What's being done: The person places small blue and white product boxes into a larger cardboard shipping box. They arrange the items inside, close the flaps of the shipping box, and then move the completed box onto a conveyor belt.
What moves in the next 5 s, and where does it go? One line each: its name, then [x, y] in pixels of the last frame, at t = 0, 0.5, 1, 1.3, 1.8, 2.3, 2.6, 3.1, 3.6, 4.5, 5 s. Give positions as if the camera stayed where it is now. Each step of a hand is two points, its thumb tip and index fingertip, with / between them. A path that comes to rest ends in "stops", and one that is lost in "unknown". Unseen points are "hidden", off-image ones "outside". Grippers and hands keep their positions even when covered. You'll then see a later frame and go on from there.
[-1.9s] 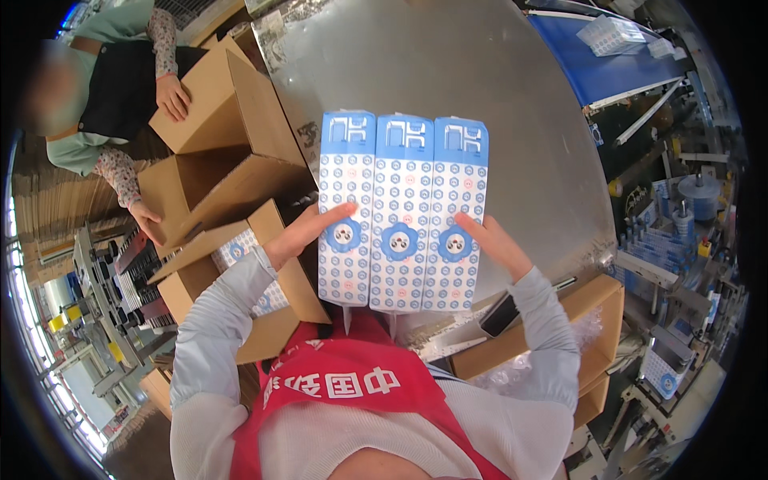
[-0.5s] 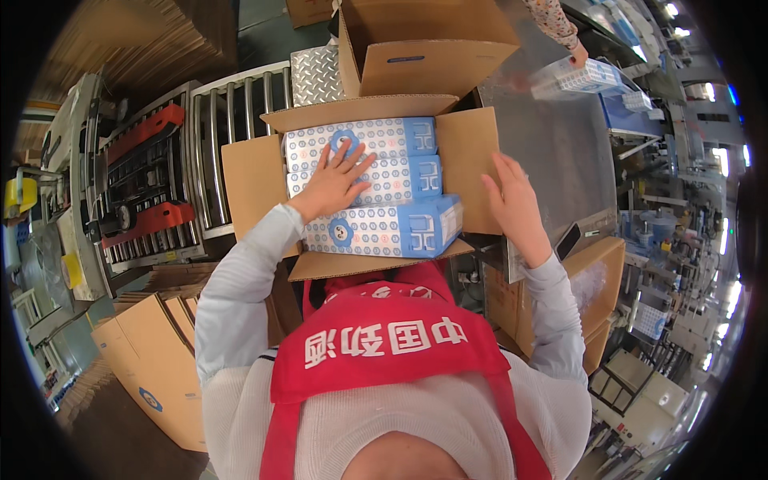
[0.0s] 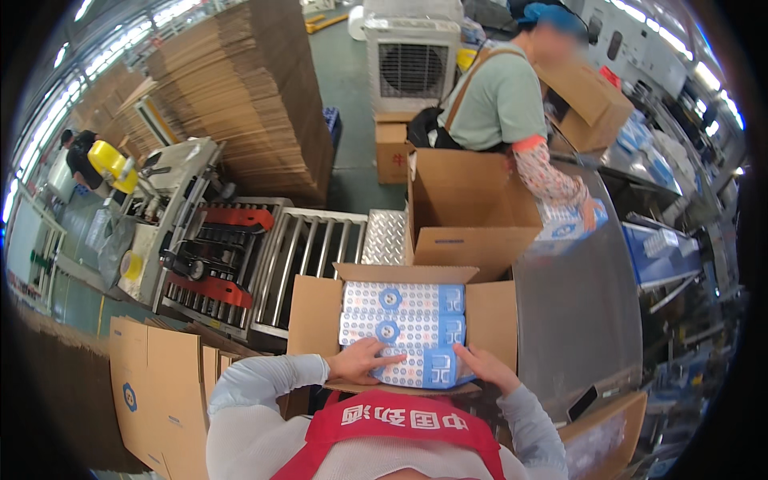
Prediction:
bunch of three blue and white product packs: [402, 334] [404, 335] [404, 331] [404, 331] [400, 316] hidden hidden hidden hidden hidden hidden
brown cardboard shipping box: [403, 332] [403, 332] [406, 333] [406, 328] [399, 329] [346, 304] [257, 246] [219, 242] [213, 244] hidden hidden
brown cardboard shipping box: [158, 396] [158, 396] [158, 396] [158, 396] [158, 396] [158, 396] [158, 396] [158, 396] [158, 396] [140, 433] [368, 292]
left hand: [376, 381]/[404, 358] [354, 379]/[372, 364] [336, 342]/[332, 313] [379, 392]/[387, 346] [369, 334]/[332, 302] [318, 270]/[297, 251] [272, 251]/[256, 229] [249, 249]/[235, 232] [256, 297]/[238, 270] [172, 359]/[161, 387] [190, 217]/[207, 223]
right hand: [456, 350]/[462, 349] [452, 367]/[460, 337] [486, 321]/[483, 310] [428, 327]/[434, 307] [444, 314]/[451, 294] [418, 309]/[409, 307] [313, 243]/[326, 239] [274, 253]/[276, 264] [470, 373]/[472, 376] [457, 342]/[455, 336] [522, 312]/[534, 307]

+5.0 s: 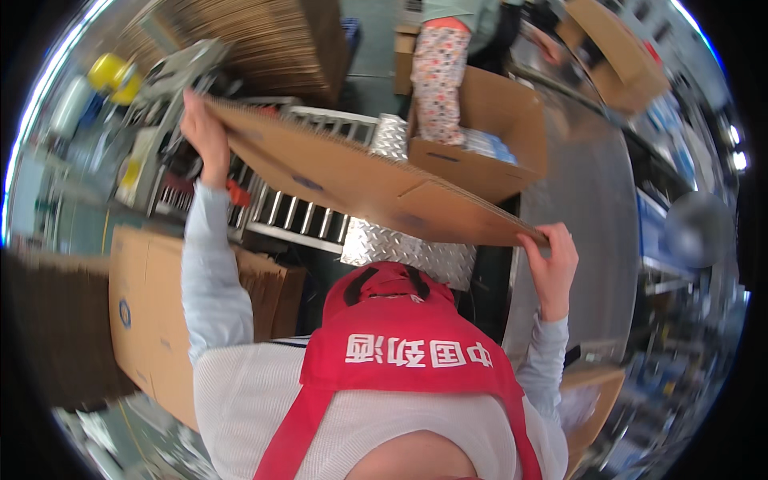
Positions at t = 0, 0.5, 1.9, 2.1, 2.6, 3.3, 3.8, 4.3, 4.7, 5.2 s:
brown cardboard shipping box: [366, 180] [407, 215] [361, 196] [363, 206] [414, 223] [406, 227] [439, 229] [419, 214] [425, 215] [426, 216]
left hand: [190, 95]/[208, 102] [282, 161]/[255, 145] [283, 152]/[297, 162] [280, 178]/[290, 184] [352, 194]/[348, 171] [332, 203]/[339, 202] [536, 286]/[540, 270] [578, 375]/[581, 362] [583, 371]/[580, 354] [573, 378]/[575, 358]
right hand: [526, 236]/[539, 234] [527, 248]/[567, 245] [462, 253]/[459, 253] [428, 229]/[450, 191] [303, 246]/[324, 199] [474, 249]/[483, 259] [496, 264]/[500, 271] [486, 257]/[485, 262] [489, 260]/[487, 265] [486, 254]/[482, 258]

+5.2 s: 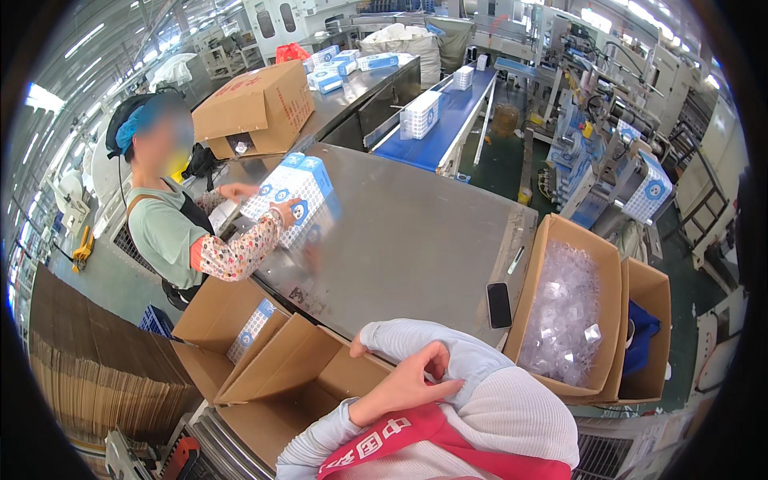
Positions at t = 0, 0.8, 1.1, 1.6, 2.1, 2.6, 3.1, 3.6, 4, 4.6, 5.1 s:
brown cardboard shipping box: [306, 390] [302, 388] [301, 390] [303, 389] [306, 385] [292, 386] [300, 384] [290, 377] [298, 386] [299, 366] [299, 366]
blue and white product pack: [463, 77] [463, 77] [463, 77] [463, 77] [463, 77] [463, 77] [463, 77] [463, 77] [463, 77] [363, 159] [336, 202]
left hand: [461, 385]/[443, 372] [449, 379]/[443, 378] [445, 382]/[439, 381] [446, 390]/[453, 378] [454, 391]/[464, 377] [440, 392]/[437, 386] [435, 385]/[431, 385] [418, 366]/[412, 367] [350, 334]/[350, 330] [351, 330]/[346, 329] [356, 287]/[330, 259]
right hand: [356, 356]/[363, 356] [349, 355]/[355, 355] [350, 355]/[356, 355] [352, 353]/[359, 353] [361, 352]/[368, 352] [346, 355]/[353, 356] [355, 354]/[361, 354] [351, 352]/[359, 350] [352, 357]/[361, 352] [348, 211]/[349, 206] [340, 220]/[338, 217]

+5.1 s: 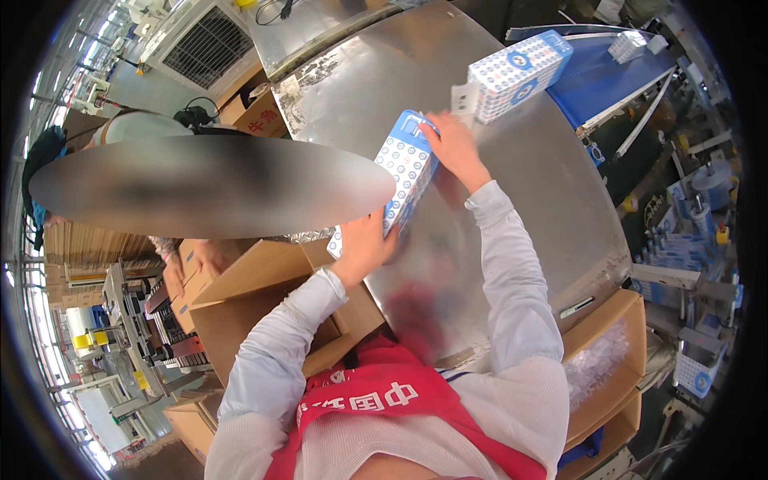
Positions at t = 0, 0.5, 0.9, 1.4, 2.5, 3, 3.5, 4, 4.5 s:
blue and white product pack: [394, 180] [340, 208] [256, 292] [305, 346] [310, 331] stops
blue and white product pack: [516, 74] [505, 80] [412, 159] [235, 315] hidden [296, 308] stops
blue and white product pack: [626, 46] [626, 46] [626, 46] [626, 46] [412, 183] [390, 318] [224, 320] [236, 304] [257, 305]
small clear plastic piece: hidden hidden hidden hidden hidden hidden hidden [550, 395] [457, 357]
left hand: [397, 228]/[380, 181] [328, 266]/[284, 215] [252, 342]/[217, 289] [313, 354]/[312, 327] [372, 268]/[355, 222] [340, 238]/[336, 188] [254, 338]/[237, 320] [294, 328]/[282, 284] [303, 327]/[277, 293]
right hand: [422, 128]/[424, 118] [488, 111]/[464, 55] [441, 174]/[432, 112] [279, 320]/[235, 293] [408, 228]/[403, 213] [536, 397]/[546, 405] [529, 389]/[538, 381] [549, 392]/[563, 379] [456, 366]/[483, 332]

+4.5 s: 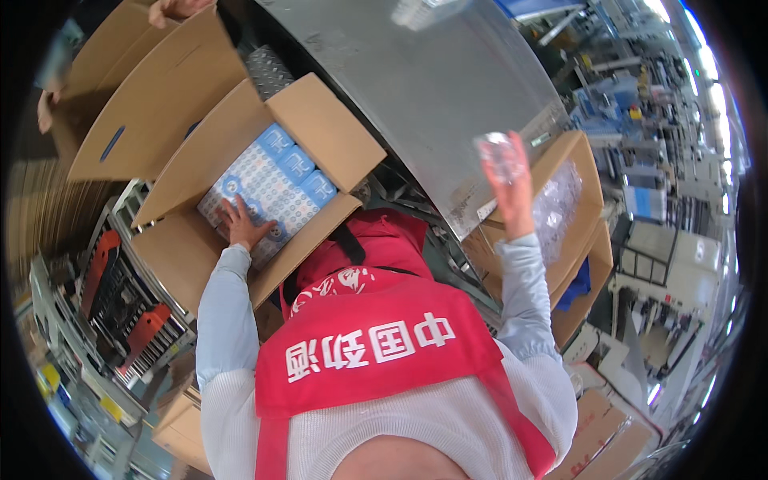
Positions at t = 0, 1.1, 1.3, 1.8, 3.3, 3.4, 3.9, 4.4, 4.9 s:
blue and white product pack: outside outside outside outside [362, 11] [359, 16] [379, 25] [407, 112] [407, 20]
blue and white product pack: outside outside outside outside [401, 14] [394, 27] [410, 30] [452, 113] [492, 38]
blue and white product pack: hidden hidden hidden hidden outside outside [477, 16] [500, 109] [559, 53]
left hand: [277, 225]/[239, 191] [274, 237]/[243, 205] [248, 210]/[227, 205] [322, 150]/[317, 153] [373, 36]/[351, 8] [373, 36]/[350, 9] [392, 41]/[368, 8] [420, 93]/[402, 101] [410, 72]/[392, 55]
right hand: [510, 152]/[509, 135] [553, 205]/[553, 209] [556, 208]/[559, 213] [412, 124]/[410, 97] [400, 2]/outside outside [434, 46]/[438, 34] [494, 120]/[480, 126] [512, 120]/[496, 99]

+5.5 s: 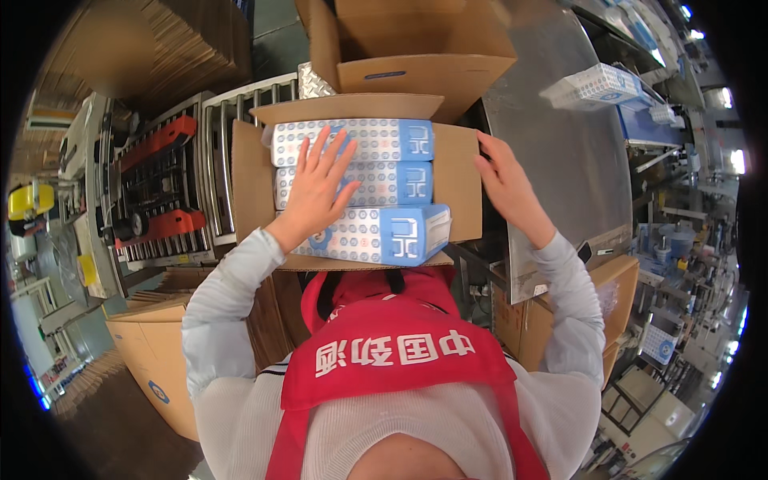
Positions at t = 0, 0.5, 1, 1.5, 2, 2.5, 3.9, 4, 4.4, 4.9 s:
brown cardboard shipping box: [356, 186] [355, 191] [355, 191] [351, 191] [349, 193] [333, 201] [125, 213] [125, 213] [125, 213] hidden
flattened brown cardboard box: [156, 372] [156, 372] [156, 372] [156, 372] [156, 372] [156, 372] [156, 372] [171, 404] [190, 456] outside
blue and white product pack: [366, 234] [354, 250] [363, 249] [357, 234] [357, 234] hidden hidden hidden hidden hidden
blue and white product pack: [355, 185] [350, 200] [351, 200] [349, 192] [349, 192] [358, 187] hidden hidden hidden hidden
blue and white product pack: [353, 142] [338, 158] [338, 158] [338, 158] [338, 158] hidden hidden hidden hidden hidden
left hand: [351, 182]/[356, 145] [347, 257]/[366, 225] [318, 267]/[338, 241] [256, 245]/[224, 207] [331, 281]/[333, 230] [302, 189]/[280, 180] [185, 275]/[151, 267] [205, 312]/[174, 313] [175, 404]/[169, 399] unknown
right hand: [478, 167]/[480, 140] [422, 225]/[412, 226] [411, 235]/[419, 184] [470, 183]/[483, 166] [365, 193]/[365, 161] [419, 193]/[421, 163] [414, 221]/[420, 227] [436, 217]/[441, 222] [422, 189]/[420, 191] [460, 191]/[469, 157]

